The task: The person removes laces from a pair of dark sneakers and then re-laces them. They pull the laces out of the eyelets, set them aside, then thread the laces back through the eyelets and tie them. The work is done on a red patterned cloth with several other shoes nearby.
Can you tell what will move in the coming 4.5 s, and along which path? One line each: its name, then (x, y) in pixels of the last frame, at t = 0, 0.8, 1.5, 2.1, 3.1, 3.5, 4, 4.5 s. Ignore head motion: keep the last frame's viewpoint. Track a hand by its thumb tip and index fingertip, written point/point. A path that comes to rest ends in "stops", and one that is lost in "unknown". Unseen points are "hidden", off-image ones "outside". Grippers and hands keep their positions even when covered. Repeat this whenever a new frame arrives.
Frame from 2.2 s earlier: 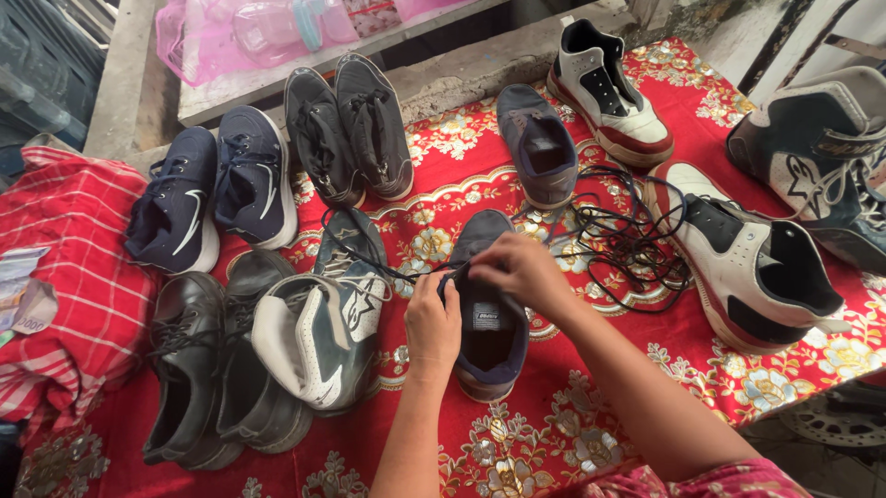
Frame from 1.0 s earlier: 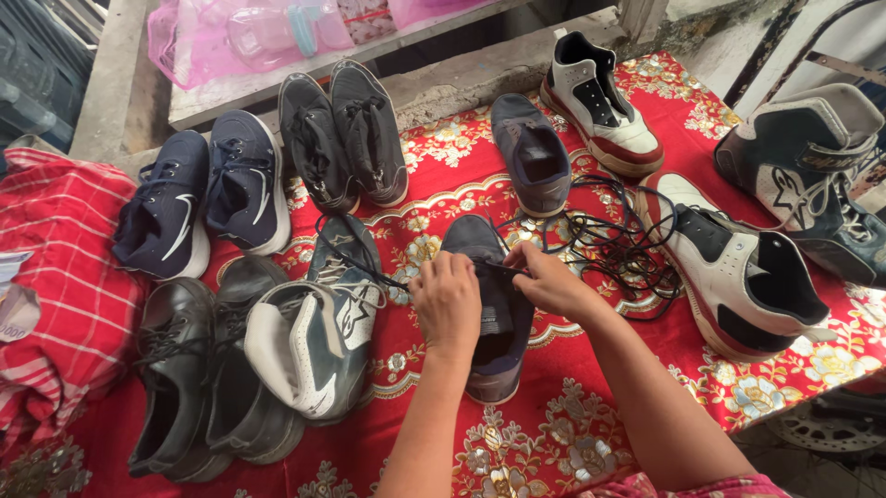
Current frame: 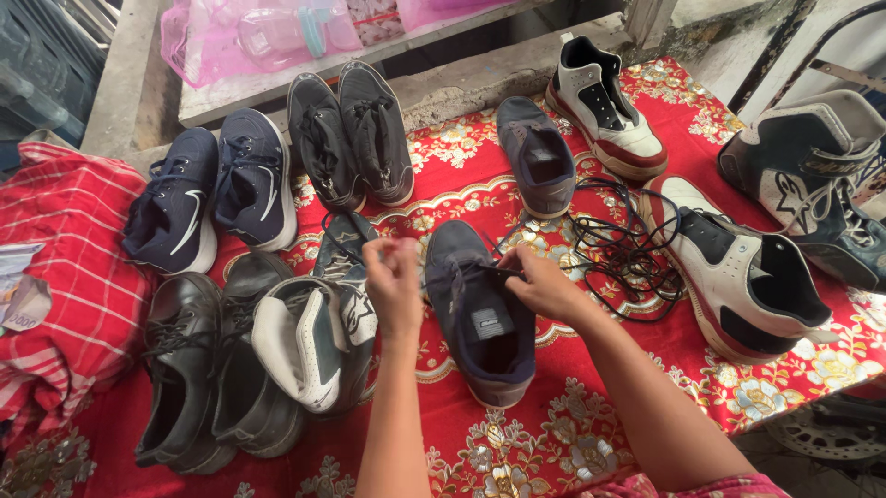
dark navy shoelace: (457, 274) (437, 280) (486, 274) (486, 274) (439, 274) (460, 261) (515, 246) (453, 261)
left hand: (410, 241)/(402, 238) (369, 247)/(376, 235) (475, 279)/(467, 269) (474, 277)/(461, 272) (446, 287)/(440, 281) (442, 284)/(433, 280) (448, 284)/(442, 280) (448, 286)/(440, 281)
right hand: (509, 280)/(505, 264) (505, 281)/(502, 266) (502, 285)/(501, 268) (500, 283)/(500, 269) (475, 284)/(466, 274) (497, 241)/(498, 244) (619, 173)/(624, 174) (469, 268)/(475, 263)

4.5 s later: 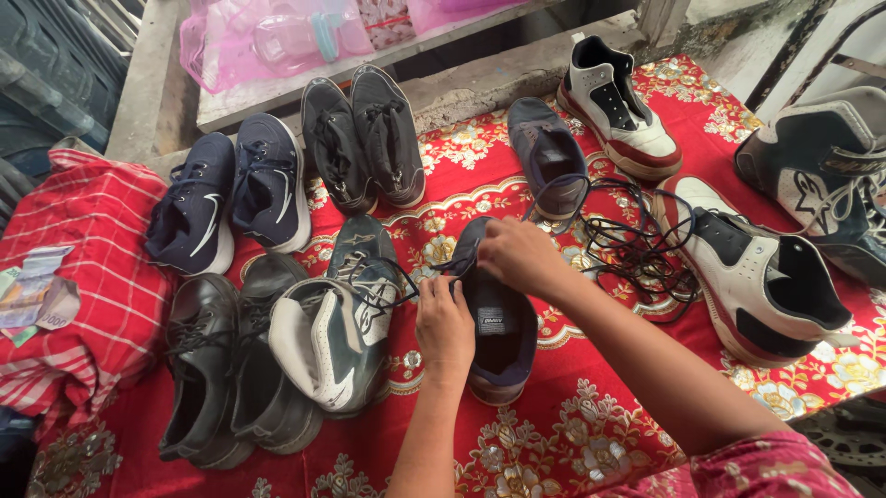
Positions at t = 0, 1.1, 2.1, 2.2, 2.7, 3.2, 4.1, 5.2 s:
navy blue low-top sneaker: (497, 311) (508, 314) (501, 302) (502, 302) (500, 304) (500, 303) (507, 292) (499, 291)
dark navy shoelace: (464, 260) (471, 272) (520, 220) (560, 181) (494, 278) (493, 269) (578, 166) (515, 263)
left hand: (459, 284)/(451, 280) (499, 307)/(500, 298) (521, 319)/(505, 292) (520, 319)/(505, 293) (515, 325)/(503, 302) (516, 323)/(503, 296) (466, 300)/(467, 272) (499, 311)/(510, 286)
right hand: (480, 267)/(486, 261) (484, 268)/(484, 261) (601, 88)/(566, 119) (691, 30)/(640, 69) (496, 263)/(503, 260) (489, 254)/(490, 257) (690, 83)/(685, 107) (507, 242)/(504, 241)

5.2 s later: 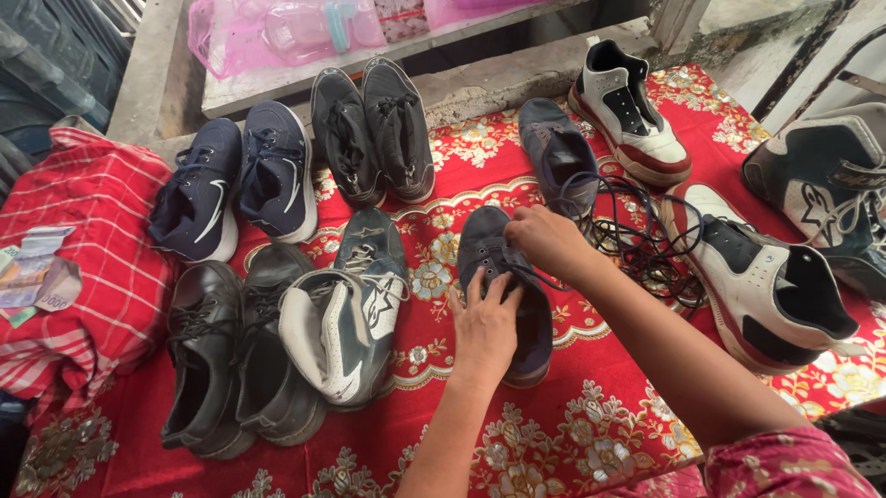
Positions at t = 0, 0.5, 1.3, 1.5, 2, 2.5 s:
dark navy shoelace: (523, 263) (561, 202) (539, 229) (566, 231) (532, 259) (573, 229)
right hand: (516, 242)/(512, 240) (738, 53)/(705, 79) (560, 168)/(553, 173) (736, 89)/(716, 104) (527, 236)/(517, 221) (720, 132)/(707, 146)

